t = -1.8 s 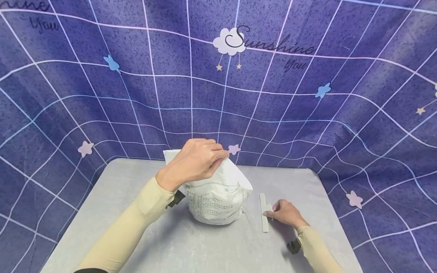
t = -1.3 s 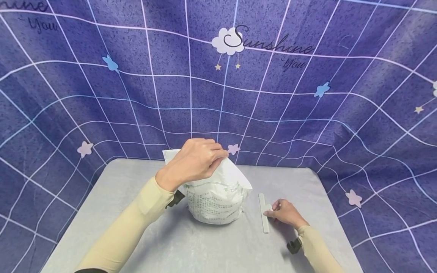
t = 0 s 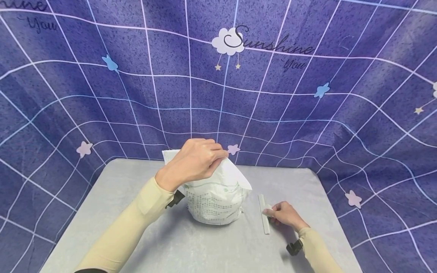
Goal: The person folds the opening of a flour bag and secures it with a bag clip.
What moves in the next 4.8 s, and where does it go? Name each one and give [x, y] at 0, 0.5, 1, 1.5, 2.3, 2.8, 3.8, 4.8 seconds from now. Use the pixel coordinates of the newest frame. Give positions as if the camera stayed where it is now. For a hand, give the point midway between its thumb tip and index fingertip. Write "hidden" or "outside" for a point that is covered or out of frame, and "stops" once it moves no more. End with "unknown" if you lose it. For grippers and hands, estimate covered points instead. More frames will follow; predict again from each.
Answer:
white bag clip: [265, 214] [265, 213] [267, 208] [268, 202] [266, 194] [267, 188] [272, 175] [273, 168]
right hand: [264, 215] [264, 213] [265, 207] [266, 201] [265, 195] [266, 190] [271, 179] [273, 176]

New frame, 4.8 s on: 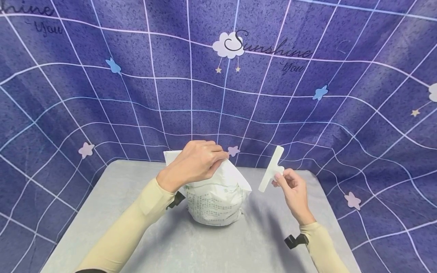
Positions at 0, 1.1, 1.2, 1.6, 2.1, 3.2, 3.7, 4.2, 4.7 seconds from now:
white bag clip: [272, 169] [268, 164] [267, 164] [263, 163] [257, 164] [248, 165] [246, 165] stops
right hand: [273, 177] [269, 172] [268, 172] [265, 170] [259, 169] [250, 167] [249, 167] [247, 167] [245, 167]

